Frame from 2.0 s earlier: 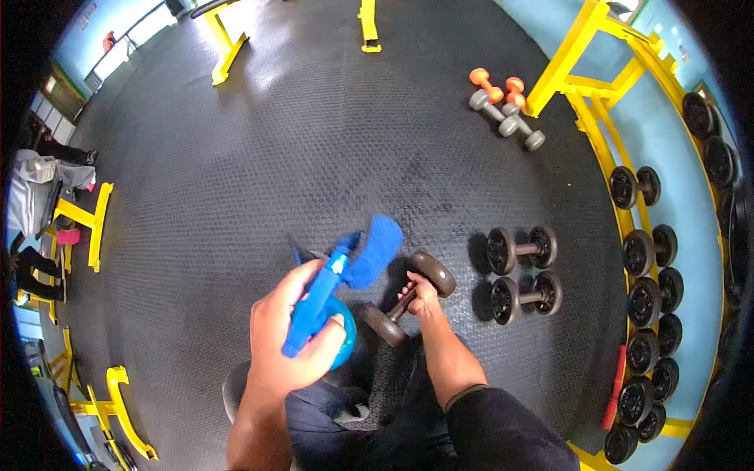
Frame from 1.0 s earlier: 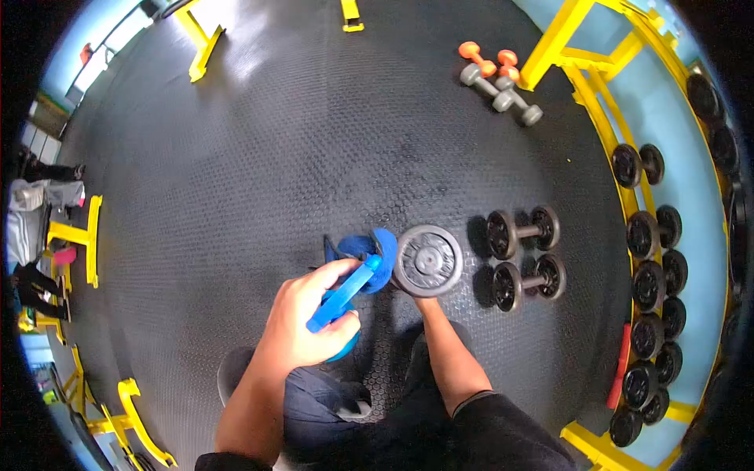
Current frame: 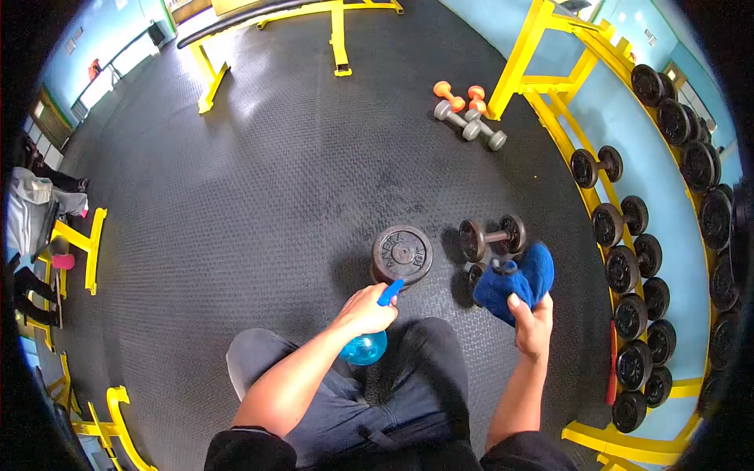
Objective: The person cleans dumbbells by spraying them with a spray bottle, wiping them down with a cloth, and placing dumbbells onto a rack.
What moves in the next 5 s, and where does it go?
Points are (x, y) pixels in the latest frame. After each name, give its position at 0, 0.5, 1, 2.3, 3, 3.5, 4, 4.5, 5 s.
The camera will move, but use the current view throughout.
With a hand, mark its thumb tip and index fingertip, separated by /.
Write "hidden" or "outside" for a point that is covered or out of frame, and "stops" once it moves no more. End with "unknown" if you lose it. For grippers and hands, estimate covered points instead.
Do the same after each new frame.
blue spray bottle: (369, 330) (386, 329) (385, 337) (331, 263) (340, 269) (336, 270) (330, 272) (335, 267) (326, 263)
blue and gray cloth: (516, 283) (450, 251) (470, 268) (387, 254) (417, 254) (423, 248) (407, 285) (418, 268) (405, 215)
left hand: (394, 310)/(390, 301) (402, 335)/(431, 302) (412, 333)/(427, 302) (338, 243)/(340, 206) (351, 252)/(353, 217) (349, 247)/(346, 218) (341, 251)/(339, 218) (348, 249)/(345, 216) (336, 254)/(331, 212)
right hand: (508, 300)/(517, 277) (479, 273)/(474, 248) (477, 266)/(477, 257) (408, 229)/(418, 217) (403, 271)/(404, 263) (419, 261)/(417, 254) (379, 312)/(384, 308) (446, 261)/(435, 258) (368, 252)/(373, 250)

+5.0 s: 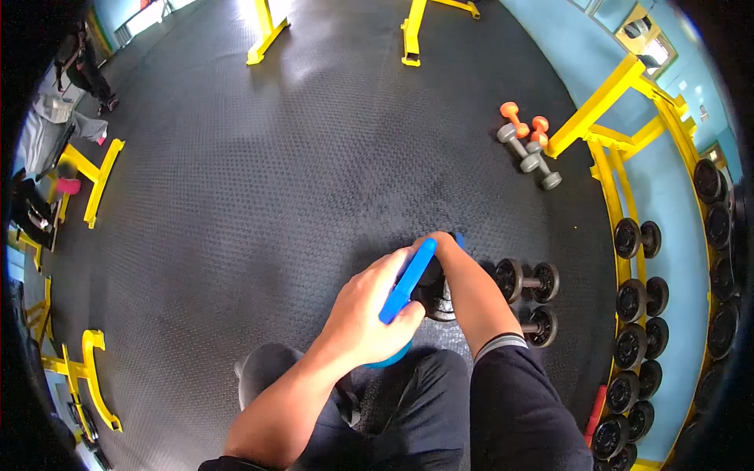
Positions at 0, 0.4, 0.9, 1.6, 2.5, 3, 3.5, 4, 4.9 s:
blue spray bottle: (396, 313) (382, 317) (393, 378) (361, 370) (397, 402) hidden hidden (607, 2) (648, 201)
blue and gray cloth: (455, 241) (463, 337) (437, 299) (346, 309) (386, 347) (645, 114) outside (624, 34) (648, 237)
black plate dumbbell: (436, 294) (436, 294) (436, 294) (414, 316) (404, 365) (597, 438) (593, 456) (632, 389) (635, 266)
left hand: (411, 305)/(415, 251) (394, 298)/(396, 252) (425, 377)/(453, 340) (370, 348)/(361, 329) (397, 406)/(400, 373) unknown
right hand: (407, 271)/(410, 269) (435, 359)/(442, 356) (483, 301)/(452, 309) (409, 357)/(422, 332) (397, 352)/(396, 357) (599, 431)/(605, 435) (598, 438)/(597, 446) (633, 346)/(636, 348) (646, 256)/(637, 260)

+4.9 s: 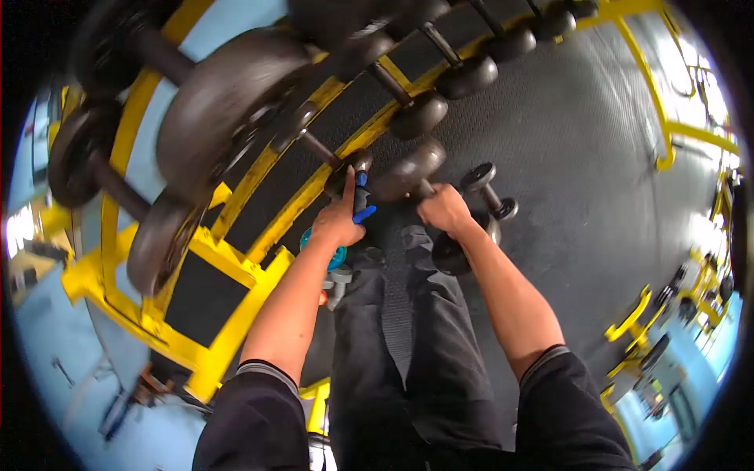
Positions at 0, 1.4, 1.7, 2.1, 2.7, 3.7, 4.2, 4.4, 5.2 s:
blue spray bottle: (332, 241) (324, 269) (320, 269) (319, 270) (322, 273) (498, 414) (530, 431) (510, 446) (545, 415)
blue and gray cloth: (360, 192) (331, 226) (330, 228) (331, 225) (334, 228) (545, 348) (608, 348) (595, 340) (608, 290)
black plate dumbbell: (434, 203) (349, 143) (335, 128) (337, 123) (338, 130) stops
left hand: (357, 231)/(349, 170) (335, 258)/(305, 212) (332, 257)/(305, 210) (335, 254)/(305, 210) (336, 257)/(307, 211) (512, 405)/(543, 360) (550, 425)/(559, 401) (525, 445)/(518, 429) (547, 410)/(525, 411)
right hand: (425, 210)/(426, 206) (332, 141)/(337, 141) (328, 127)/(332, 129) (339, 139)/(348, 118) (420, 263)/(427, 256) (539, 349)/(524, 344) (607, 348)/(605, 342) (589, 356)/(599, 337) (612, 299)/(616, 282)

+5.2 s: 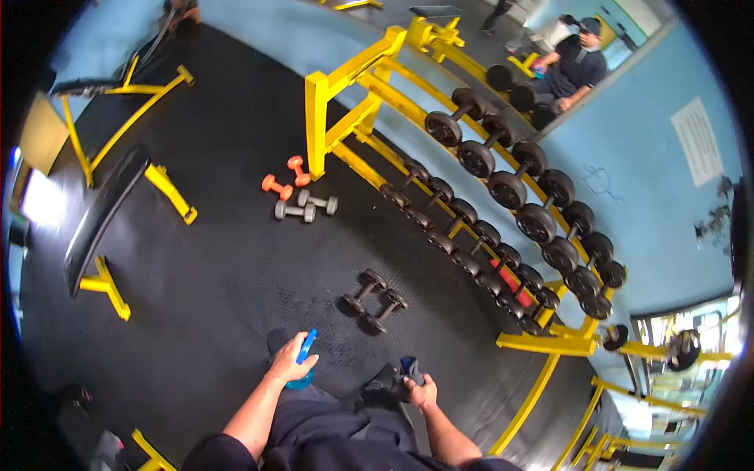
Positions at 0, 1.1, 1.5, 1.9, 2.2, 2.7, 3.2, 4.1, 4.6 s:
blue spray bottle: (302, 365) (354, 330) (360, 334) (357, 326) (341, 314) (328, 327) (346, 326) (335, 304) (341, 306)
blue and gray cloth: (409, 374) (395, 286) (396, 292) (394, 287) (358, 299) hidden hidden hidden hidden
left hand: (316, 358)/(308, 335) (373, 329)/(373, 320) (373, 323)/(369, 315) (367, 316)/(361, 306) (353, 304)/(352, 300) (347, 317)/(343, 313) (352, 313)/(351, 308) (350, 297)/(345, 293) (353, 293)/(347, 290)
right hand: (407, 381)/(416, 379) (392, 299)/(400, 287) (400, 303)/(402, 293) (395, 298)/(401, 289) (355, 308)/(359, 293) (355, 304)/(352, 295) (372, 294)/(369, 291) (354, 299)/(354, 286) (360, 318)/(354, 312)

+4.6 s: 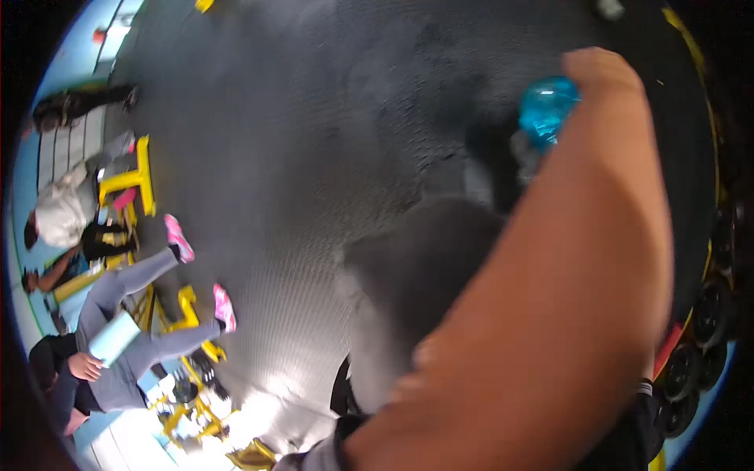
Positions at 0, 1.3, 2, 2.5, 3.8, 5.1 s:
blue spray bottle: (549, 108) (575, 130) (566, 121) (578, 99) (529, 14) (553, 93)
blue and gray cloth: hidden (631, 122) (550, 167) (595, 86) (589, 140) (586, 164)
left hand: (611, 106)/(594, 91) (620, 114)/(611, 93) (611, 127)/(607, 93) (618, 101)/(611, 69) (528, 35)/(534, 22) (601, 76)/(588, 40)
right hand: (557, 183)/(559, 156) (603, 138)/(602, 124) (622, 175)/(599, 143) (527, 89)/(528, 80) (563, 100)/(570, 78) (588, 184)/(590, 153)

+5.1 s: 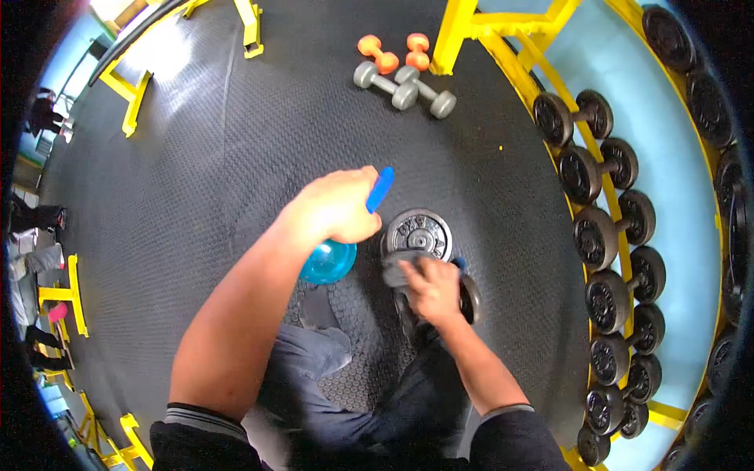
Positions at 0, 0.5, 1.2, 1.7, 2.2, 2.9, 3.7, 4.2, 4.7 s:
blue spray bottle: (335, 247) (340, 254) (350, 255) (344, 257) (329, 230) (347, 266) (343, 267) (339, 259) (349, 262)
blue and gray cloth: (409, 267) (448, 229) (384, 279) (404, 289) (418, 239) (407, 264) (405, 251) (404, 221) (413, 263)
black plate dumbbell: (417, 239) (417, 239) (417, 239) (422, 243) (416, 235) (400, 236) (403, 237) (403, 233) (405, 249)
left hand: (368, 220)/(363, 191) (375, 228)/(369, 196) (379, 229)/(375, 203) (375, 229)/(372, 203) (367, 216)/(368, 195) (380, 255)/(384, 233) (379, 256)/(380, 237) (374, 251)/(378, 238) (383, 252)/(385, 230)
right hand: (417, 280)/(409, 258) (436, 253)/(439, 235) (417, 270)/(405, 262) (452, 249)/(436, 247) (381, 254)/(395, 243) (372, 247)/(373, 242) (377, 255)/(376, 254) (375, 240)/(379, 229) (429, 250)/(431, 249)

